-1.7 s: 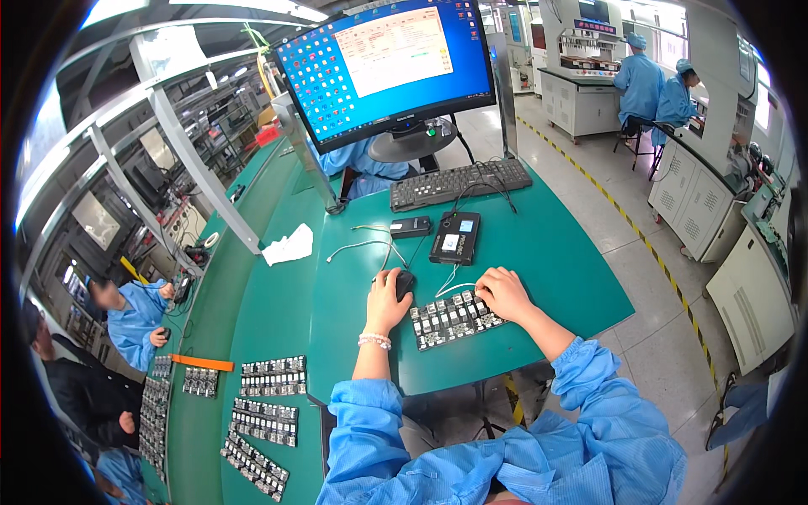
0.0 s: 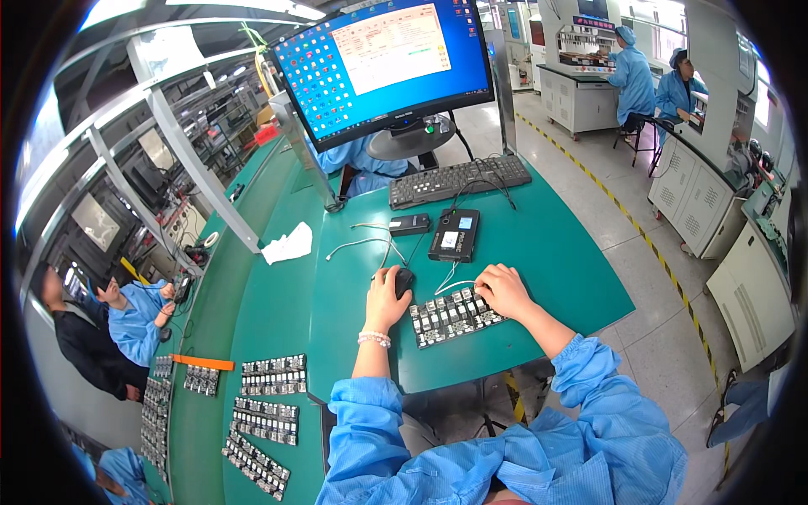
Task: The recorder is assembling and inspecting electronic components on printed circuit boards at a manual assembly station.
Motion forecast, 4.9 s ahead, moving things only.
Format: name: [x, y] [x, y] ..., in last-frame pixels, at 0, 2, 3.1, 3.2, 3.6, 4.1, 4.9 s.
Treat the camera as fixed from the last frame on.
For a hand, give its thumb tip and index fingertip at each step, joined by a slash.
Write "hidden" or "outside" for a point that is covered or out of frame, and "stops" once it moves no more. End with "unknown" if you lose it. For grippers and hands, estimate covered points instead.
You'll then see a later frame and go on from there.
white programmer cable with connector: [452, 284] [452, 285] [452, 274] [449, 270] [431, 286] [431, 291] [430, 293]
right hand: [479, 290]/[481, 289] [479, 290]/[481, 288] [479, 282]/[482, 280] [471, 280]/[474, 277] [456, 296]/[457, 292] [452, 300]/[456, 298] [454, 302]/[458, 299]

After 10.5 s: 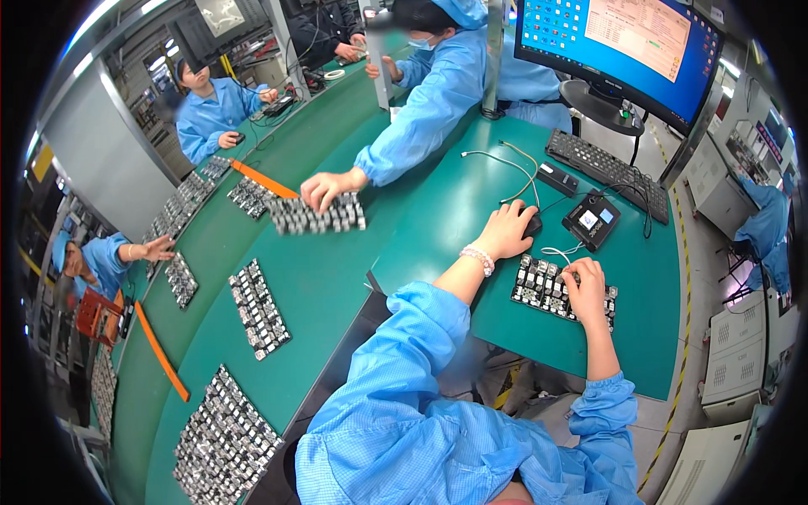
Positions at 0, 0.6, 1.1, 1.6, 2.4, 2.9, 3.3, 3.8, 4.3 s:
black circuit board panel: [251, 197] [251, 197] [236, 204] [242, 189] [298, 248] [318, 272] stops
black circuit board panel: [181, 279] [181, 279] [181, 279] [181, 279] [181, 279] [181, 279] [181, 279] [196, 255] [191, 237]
left hand: [527, 241]/[534, 210] [526, 248]/[531, 219] [274, 216]/[263, 208] [243, 210]/[237, 203] [278, 263]/[282, 258] [326, 309]/[320, 286] [281, 267]/[266, 249] [224, 271]/[214, 268] [182, 239]/[185, 235]

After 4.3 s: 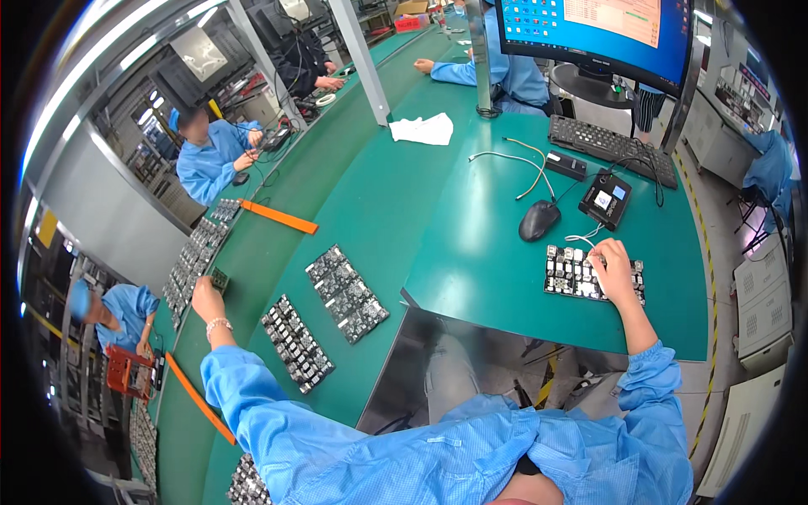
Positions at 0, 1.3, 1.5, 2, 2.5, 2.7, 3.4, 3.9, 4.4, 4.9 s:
white programmer cable with connector: [577, 237] [568, 234] [567, 234] [568, 239] [566, 241] [568, 241] [555, 224] [554, 224] [552, 226] [548, 232]
black circuit board panel: [216, 280] [377, 213] stops
left hand: [207, 283]/[209, 279] [389, 238]/[389, 235] [440, 220]/[441, 212] [533, 205]/[524, 187] [542, 228]/[542, 206] [541, 230]/[543, 206] [543, 231]/[549, 207] [542, 229]/[549, 206] [541, 229]/[549, 201] [541, 232]/[546, 207]
right hand: [592, 259]/[596, 258] [580, 255]/[582, 254] [581, 254]/[584, 254] [579, 258]/[583, 258] [580, 260]/[583, 259] [584, 257]/[587, 256] [562, 249]/[565, 248] [559, 251]/[563, 252] [558, 253]/[563, 253] [556, 258]/[560, 256]

